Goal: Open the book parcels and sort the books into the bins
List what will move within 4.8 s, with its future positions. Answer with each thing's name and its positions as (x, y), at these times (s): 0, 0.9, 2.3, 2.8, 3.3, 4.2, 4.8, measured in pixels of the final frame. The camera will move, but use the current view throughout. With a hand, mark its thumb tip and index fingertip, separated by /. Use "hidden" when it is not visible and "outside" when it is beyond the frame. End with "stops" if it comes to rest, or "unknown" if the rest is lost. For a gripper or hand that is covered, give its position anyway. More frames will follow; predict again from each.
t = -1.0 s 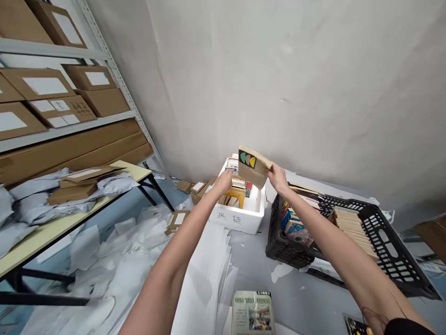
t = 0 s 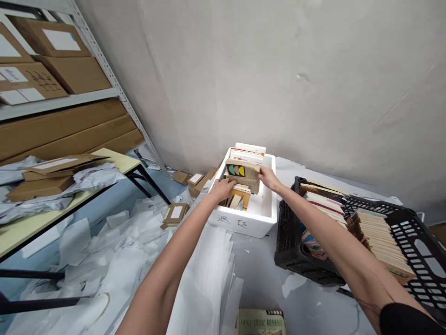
tan book with green and yellow logo: (243, 176) (245, 180) (250, 183) (256, 183) (256, 183) hidden hidden
thick pink and grey book: (261, 323) (261, 323) (261, 323) (261, 323) outside (293, 293) (314, 313)
left hand: (230, 189)/(235, 185) (234, 176)/(238, 175) (241, 194)/(241, 182) (241, 192)/(241, 188) (251, 314)/(246, 311) outside outside

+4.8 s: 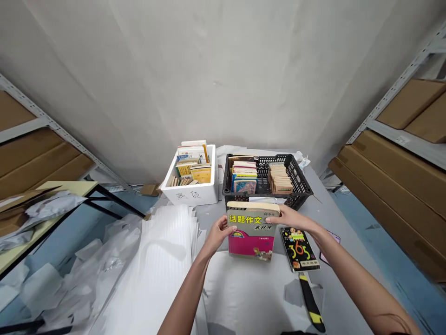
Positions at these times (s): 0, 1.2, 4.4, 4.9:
thick pink and grey book: (252, 231) (261, 143) (245, 158) (245, 158)
left hand: (237, 225)/(236, 219) (244, 182)/(244, 163) (234, 162)/(229, 162) (241, 160)/(232, 157)
right hand: (265, 221)/(256, 213) (269, 137)/(269, 135) (262, 163)/(251, 166) (260, 160)/(248, 164)

